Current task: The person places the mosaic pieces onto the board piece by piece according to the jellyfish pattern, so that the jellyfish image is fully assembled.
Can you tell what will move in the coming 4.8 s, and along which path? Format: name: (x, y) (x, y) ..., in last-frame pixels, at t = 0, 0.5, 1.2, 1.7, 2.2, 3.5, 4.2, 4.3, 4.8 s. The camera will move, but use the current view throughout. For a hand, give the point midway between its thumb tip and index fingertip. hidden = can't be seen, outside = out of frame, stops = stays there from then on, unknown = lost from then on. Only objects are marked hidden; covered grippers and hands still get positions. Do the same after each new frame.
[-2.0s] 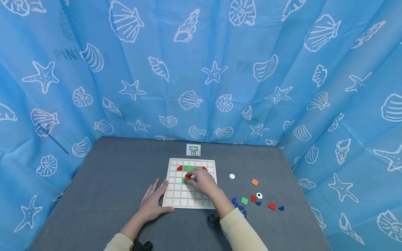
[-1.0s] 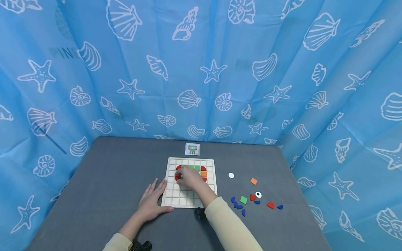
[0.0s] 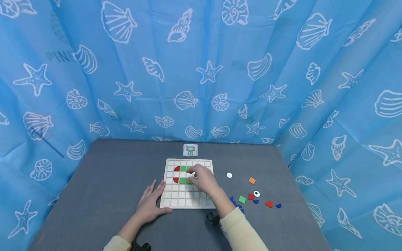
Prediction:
orange square tile: (252, 181) (252, 181) (252, 181) (252, 180) (252, 180) (228, 175) (210, 172) (206, 173) (193, 173)
right hand: (191, 176) (205, 173) (229, 171) (245, 173) (255, 181) (231, 175) (213, 174) (209, 174) (195, 174)

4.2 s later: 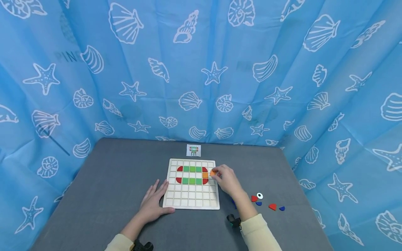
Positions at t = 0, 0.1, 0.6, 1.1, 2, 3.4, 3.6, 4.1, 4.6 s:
orange square tile: (213, 173) (209, 174) (196, 174) (184, 172) (179, 175) stops
right hand: (216, 175) (212, 174) (198, 175) (186, 173) (181, 174) (213, 174) (221, 174) (235, 178) (250, 182)

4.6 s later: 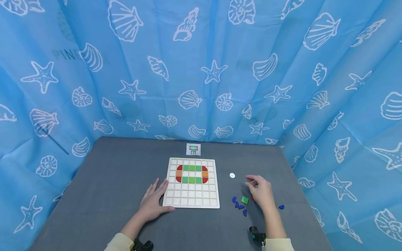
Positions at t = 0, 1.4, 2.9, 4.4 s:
round white eye tile: hidden (259, 193) (219, 172) (199, 173)
right hand: (250, 181) (263, 195) (222, 172) (201, 174)

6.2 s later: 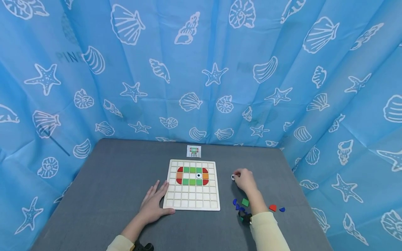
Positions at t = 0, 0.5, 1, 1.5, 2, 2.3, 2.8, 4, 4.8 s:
round white eye tile: (233, 177) (232, 178) (231, 176) (223, 174) (212, 172) (205, 172) (194, 174) (186, 174) (186, 175)
right hand: (238, 176) (236, 179) (235, 176) (226, 174) (215, 173) (208, 173) (197, 174) (188, 176) (192, 173)

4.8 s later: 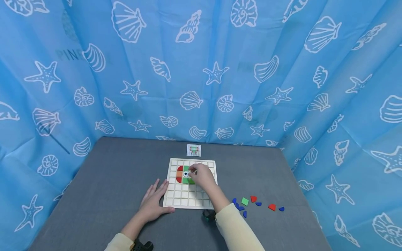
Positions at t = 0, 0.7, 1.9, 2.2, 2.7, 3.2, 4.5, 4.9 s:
green square tile: (245, 202) (245, 202) (245, 202) (244, 200) (244, 199) (234, 189) (196, 184) (193, 187)
right hand: (192, 172) (206, 175) (246, 198) (247, 201) (249, 201) (238, 189) (200, 184) (196, 188)

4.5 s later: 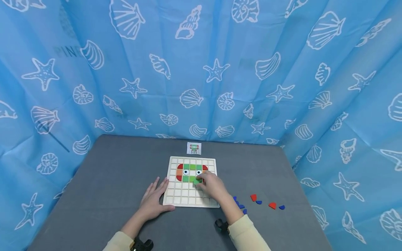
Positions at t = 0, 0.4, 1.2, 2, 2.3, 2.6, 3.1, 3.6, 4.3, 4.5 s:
blue semicircle tile: (235, 198) (235, 198) (235, 198) (235, 198) (235, 198) (235, 198) (235, 198) (233, 195) (230, 192) (229, 189)
right hand: (200, 183) (196, 186) (199, 183) (221, 183) (229, 186) (236, 189) (238, 200) (235, 195) (233, 193) (233, 191)

